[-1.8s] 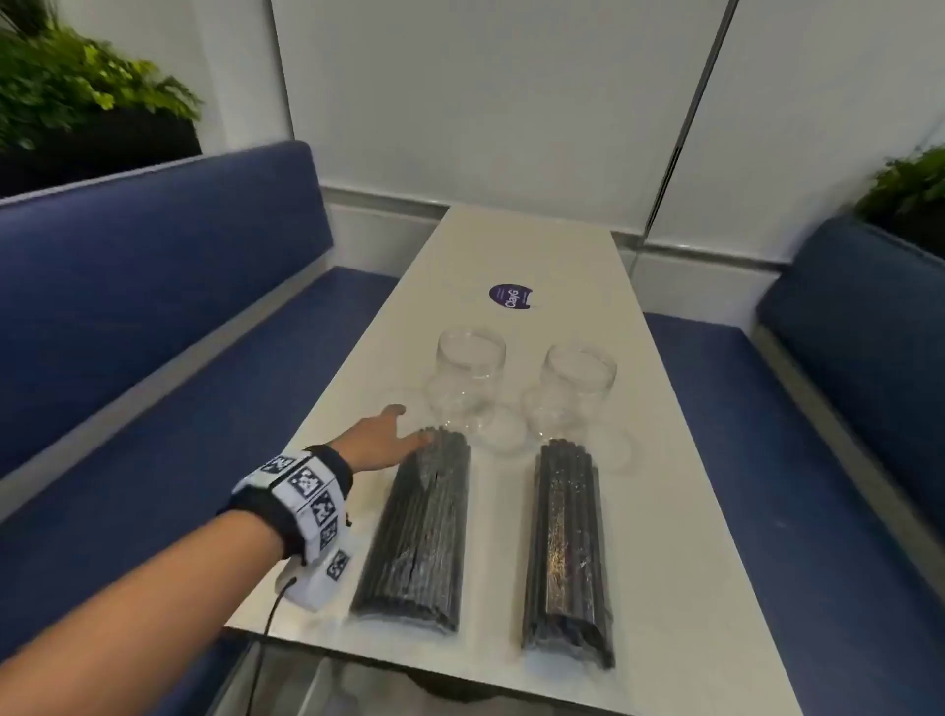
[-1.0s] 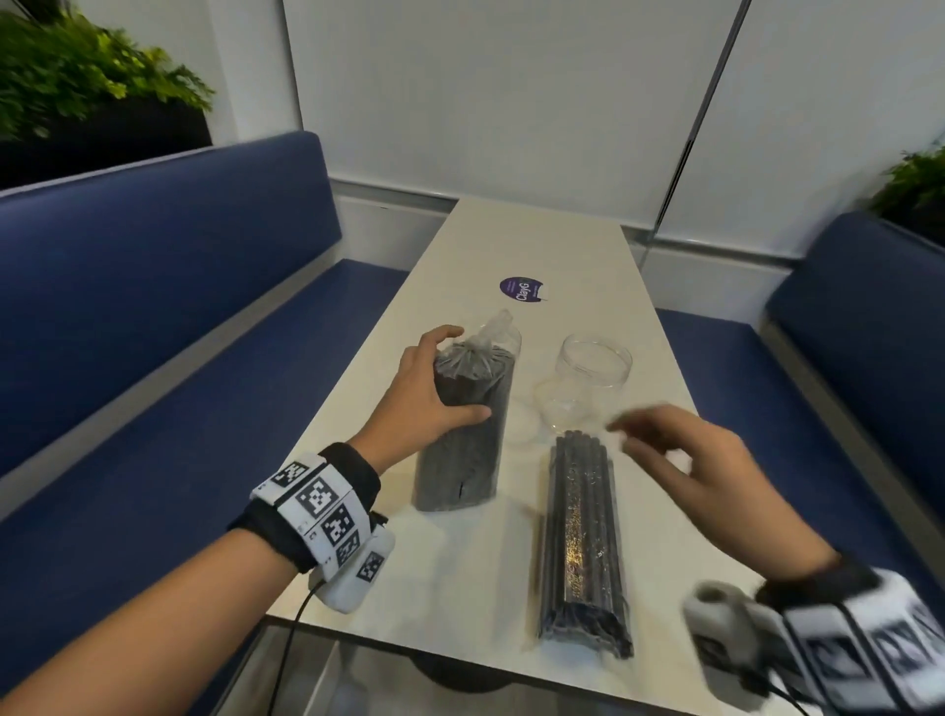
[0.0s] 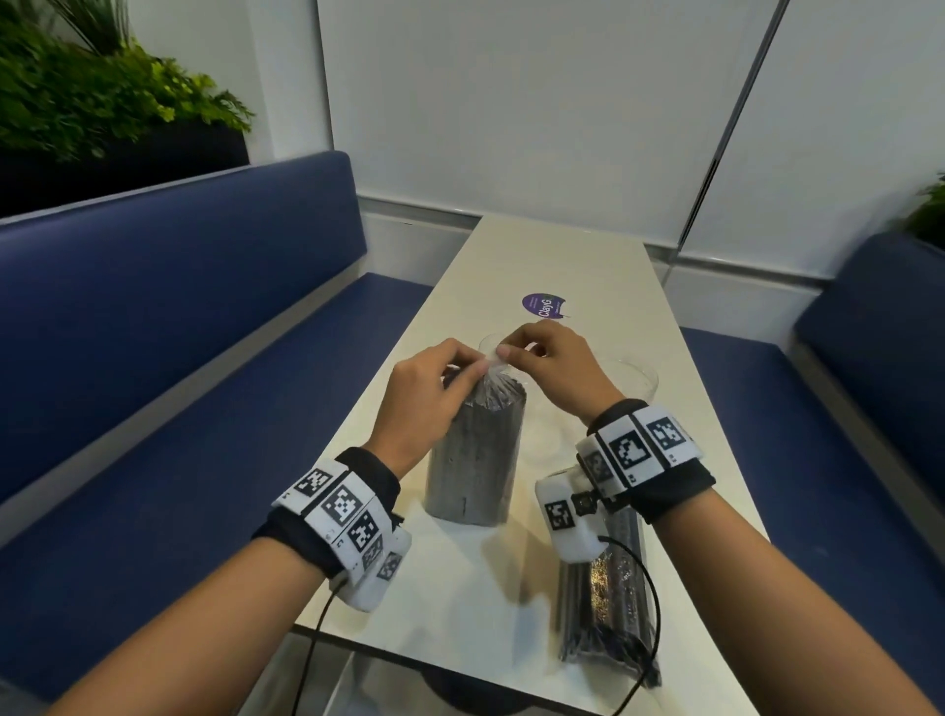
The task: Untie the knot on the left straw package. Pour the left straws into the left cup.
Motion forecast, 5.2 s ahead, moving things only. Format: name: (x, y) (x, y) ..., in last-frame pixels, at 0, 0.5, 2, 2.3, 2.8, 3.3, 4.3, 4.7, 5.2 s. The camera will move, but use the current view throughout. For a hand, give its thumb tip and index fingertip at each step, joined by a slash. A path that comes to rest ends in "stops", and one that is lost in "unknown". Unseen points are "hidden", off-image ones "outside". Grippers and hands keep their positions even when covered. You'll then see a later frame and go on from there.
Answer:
bundle of thin black straws: (477, 447) (474, 447) (478, 436) (480, 437) (479, 431) (477, 429) (530, 317) (533, 297) (537, 294)
clear plastic straw bag: (477, 444) (474, 444) (479, 430) (480, 432) (479, 429) (477, 443) (538, 326) (544, 295) (548, 288)
left hand: (484, 362)/(481, 360) (491, 363)/(484, 356) (502, 423)/(437, 338) (504, 455)/(474, 408) (507, 420)/(475, 367) (499, 419)/(457, 355) (510, 272)/(518, 307) (518, 269)/(510, 311) (521, 269)/(521, 309)
right hand: (497, 344)/(498, 353) (498, 340)/(495, 343) (465, 432)/(496, 362) (463, 471)/(488, 422) (463, 446)/(489, 385) (466, 460)/(500, 379) (540, 286)/(528, 304) (528, 290)/(517, 322) (547, 296)/(532, 327)

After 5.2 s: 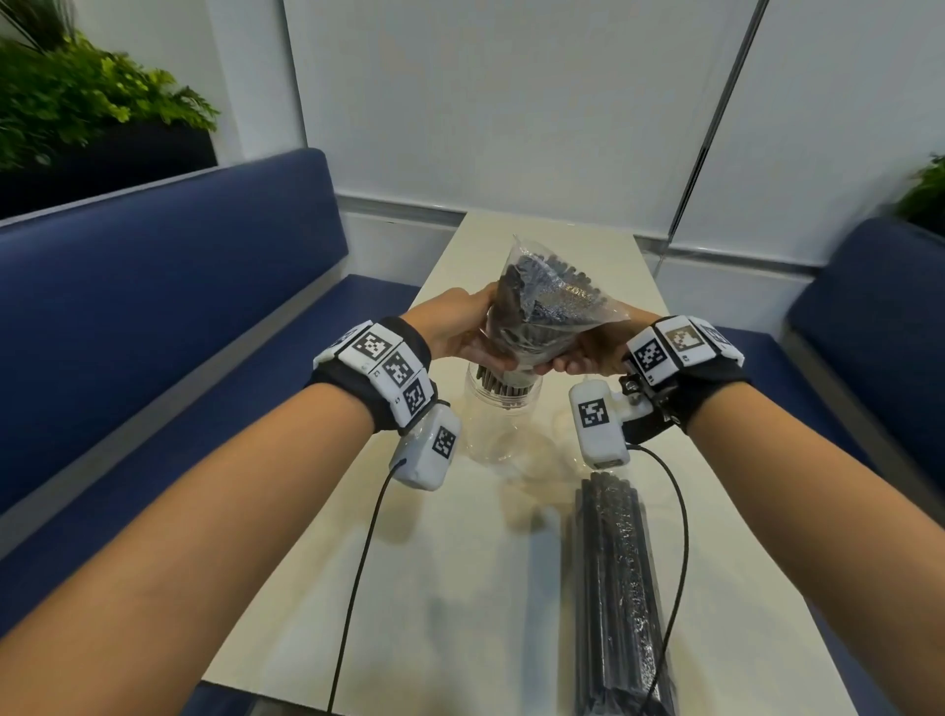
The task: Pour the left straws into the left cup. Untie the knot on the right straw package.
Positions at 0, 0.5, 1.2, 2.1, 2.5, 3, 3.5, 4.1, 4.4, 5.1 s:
bundle of thin black straws: (532, 317) (527, 308) (496, 301) (492, 295) (497, 294) (504, 327) (509, 361) (509, 361) (509, 361) (500, 359)
clear plastic straw bag: (542, 304) (535, 291) (492, 283) (483, 268) (490, 265) (508, 280) (508, 196) (435, 392) (453, 483) (491, 545)
left hand: (512, 284)/(513, 326) (489, 268)/(512, 344) (535, 354)/(496, 307) (524, 337)/(517, 306) (529, 338)/(518, 306) (534, 363)/(512, 317) (519, 261)/(495, 237) (433, 391)/(407, 333) (428, 477)/(428, 455) (477, 400)/(438, 319)
right hand: (541, 312)/(526, 349) (538, 305)/(523, 342) (513, 284)/(518, 327) (510, 288)/(520, 311) (529, 289)/(492, 298) (546, 302)/(505, 302) (535, 264)/(566, 242) (450, 403)/(459, 381) (473, 490)/(483, 436) (481, 386)/(558, 317)

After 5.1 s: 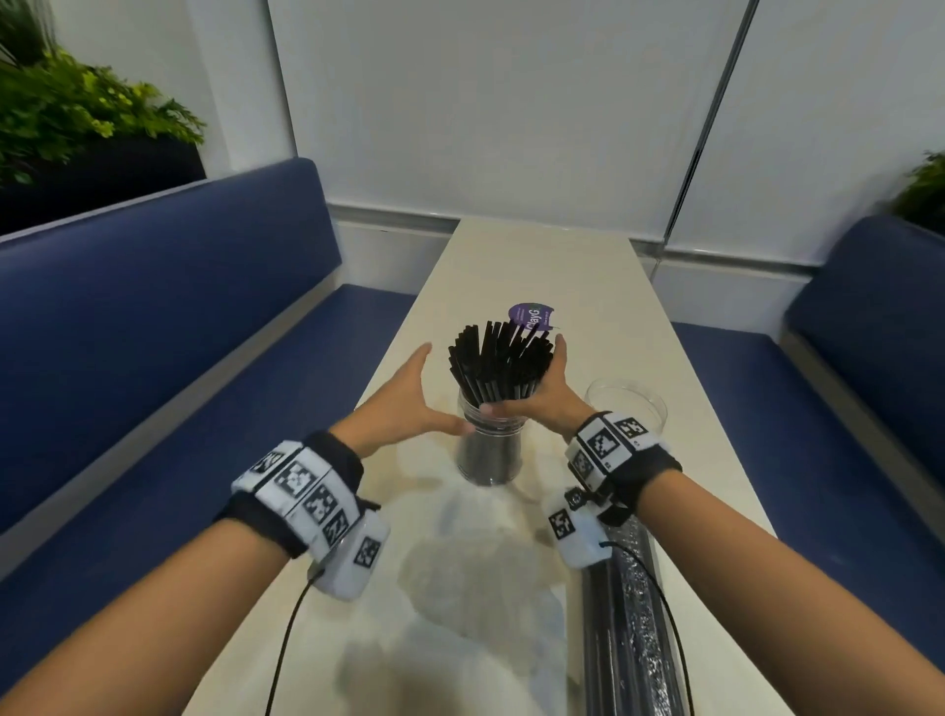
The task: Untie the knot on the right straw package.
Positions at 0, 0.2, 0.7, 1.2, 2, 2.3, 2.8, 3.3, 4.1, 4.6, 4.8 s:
bundle of thin black straws: (498, 384) (490, 377) (495, 372) (500, 375) (523, 405) stops
clear plastic straw bag: (480, 590) (480, 590) (480, 590) (480, 590) (555, 599) (505, 601) hidden hidden hidden hidden hidden
bundle of thick black straws: (631, 620) (631, 620) (631, 620) (631, 620) (629, 638) (653, 609) (647, 569) (642, 562) (651, 568) (647, 560) (647, 560)
clear plastic straw bag: (631, 620) (631, 620) (631, 620) (631, 620) (629, 638) (653, 609) (647, 569) (642, 562) (651, 568) (647, 560) (647, 560)
left hand: (474, 426)/(432, 340) (496, 413)/(443, 328) (518, 380)/(485, 324) (524, 384)/(473, 291) (538, 567)/(512, 481) (603, 540)/(596, 480) (644, 461)/(644, 438) (634, 440)/(629, 430) (656, 446)/(635, 447) (661, 436)/(642, 426) (662, 434)/(639, 433)
right hand: (479, 409)/(557, 334) (468, 396)/(532, 296) (474, 353)/(493, 299) (466, 355)/(539, 285) (585, 551)/(624, 493) (617, 533)/(664, 439) (619, 528)/(655, 447) (649, 436)/(656, 421) (656, 422)/(647, 420) (660, 414)/(654, 415) (658, 413)/(652, 414)

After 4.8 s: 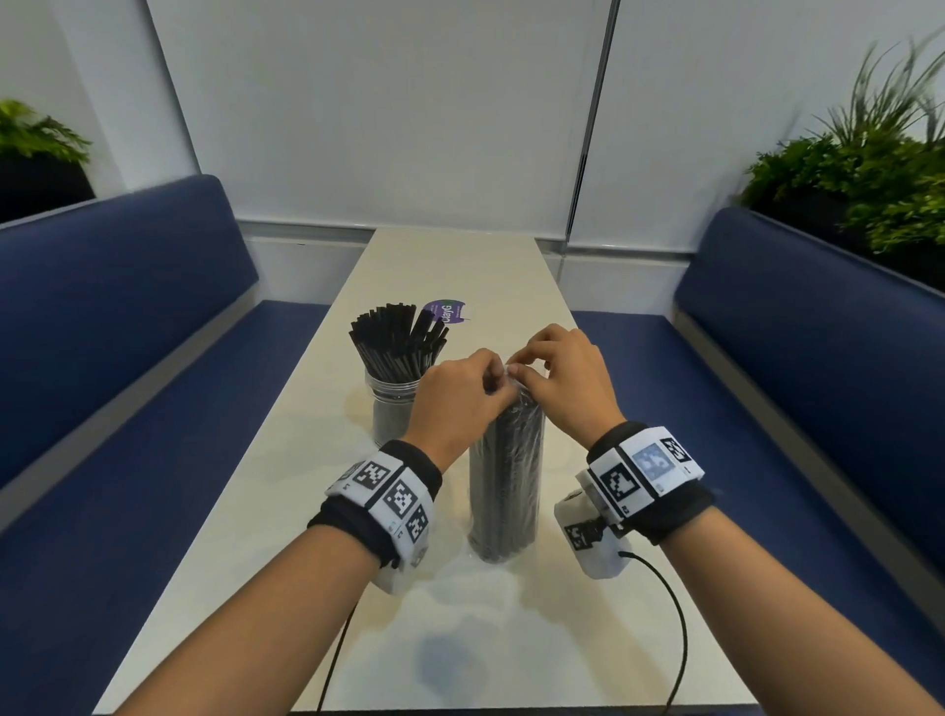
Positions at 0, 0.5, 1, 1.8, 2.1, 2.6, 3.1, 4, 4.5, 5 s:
left hand: (515, 375)/(500, 379) (515, 371)/(500, 372) (512, 375)/(505, 367) (511, 377)/(499, 374) (506, 381)/(505, 357) (504, 365)/(509, 366) (509, 315)/(515, 313) (537, 485)/(503, 408) (548, 456)/(509, 396) (548, 443)/(498, 360)
right hand: (510, 359)/(509, 363) (514, 355)/(513, 360) (518, 356)/(519, 363) (515, 353)/(519, 355) (513, 357)/(515, 361) (527, 363)/(522, 364) (504, 377)/(503, 372) (487, 452)/(520, 394) (510, 483)/(532, 394) (502, 469)/(529, 391)

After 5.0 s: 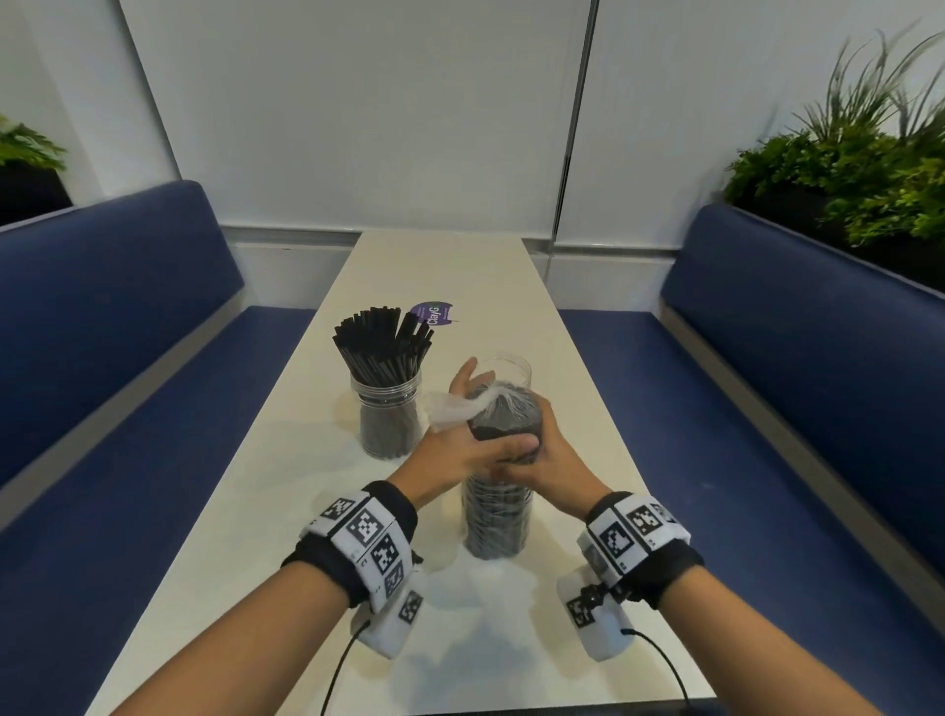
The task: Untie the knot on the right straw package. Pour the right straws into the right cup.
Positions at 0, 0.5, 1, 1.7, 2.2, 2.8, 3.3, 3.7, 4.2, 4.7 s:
bundle of thick black straws: (499, 472) (497, 469) (497, 471) (498, 469) (506, 464) (532, 372) (501, 276) (497, 311) (500, 351) (504, 359)
clear plastic straw bag: (499, 469) (497, 462) (497, 468) (498, 480) (506, 493) (535, 376) (501, 260) (497, 299) (501, 333) (504, 322)
left hand: (533, 443)/(483, 361) (517, 444)/(473, 366) (530, 474)/(486, 405) (527, 465)/(476, 386) (529, 462)/(496, 416) (525, 407)/(522, 310) (523, 299)/(465, 246) (520, 333)/(468, 288) (523, 318)/(489, 276) (493, 277)/(490, 282)
right hand: (489, 471)/(515, 391) (484, 476)/(519, 392) (481, 498)/(506, 421) (489, 489)/(525, 403) (490, 490)/(510, 436) (533, 296)/(511, 336) (535, 262)/(506, 272) (529, 295)/(506, 306) (516, 286)/(517, 281) (500, 290)/(527, 267)

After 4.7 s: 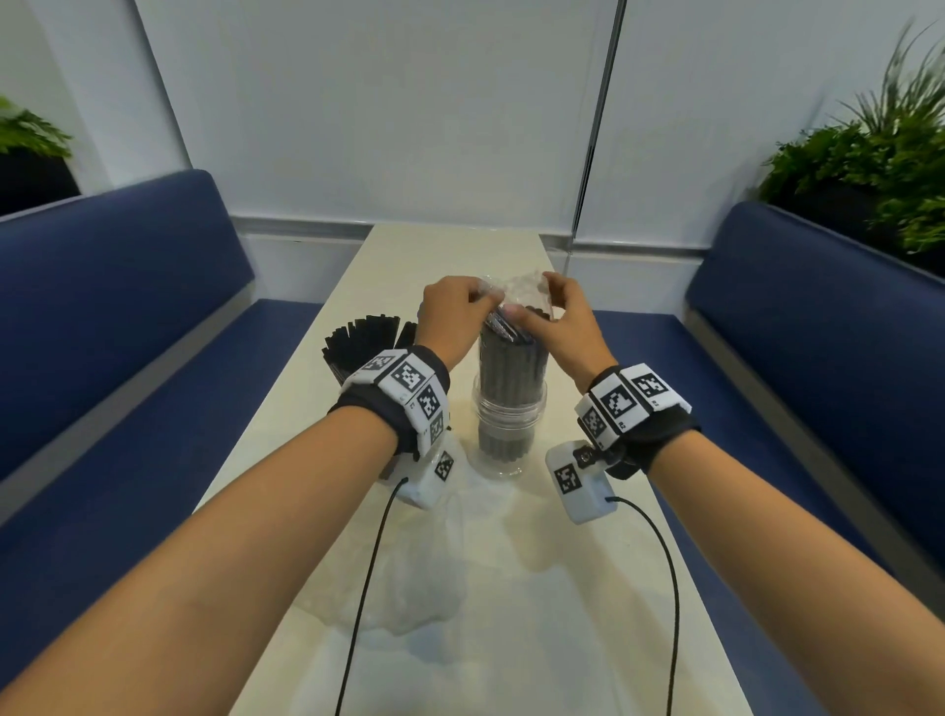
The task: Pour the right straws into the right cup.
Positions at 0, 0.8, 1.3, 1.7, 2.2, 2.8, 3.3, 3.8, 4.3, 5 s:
clear plastic straw bag: (512, 340) (506, 317) (495, 313) (495, 297) (504, 307) (498, 318) (512, 302) (510, 323) (520, 284) (498, 269)
left hand: (500, 288)/(498, 293) (491, 245)/(502, 256) (491, 286)/(495, 284) (467, 267)/(486, 277) (492, 268)/(505, 277) (503, 307)/(508, 305) (496, 252)/(504, 252) (494, 288)/(495, 313) (497, 236)/(508, 248) (542, 332)/(517, 306)
right hand: (508, 304)/(540, 277) (495, 325)/(508, 309) (494, 296)/(502, 281) (480, 327)/(496, 288) (482, 339)/(502, 297) (497, 312)/(506, 333) (492, 326)/(500, 304) (499, 309)/(486, 310) (491, 308)/(502, 306) (509, 265)/(495, 262)

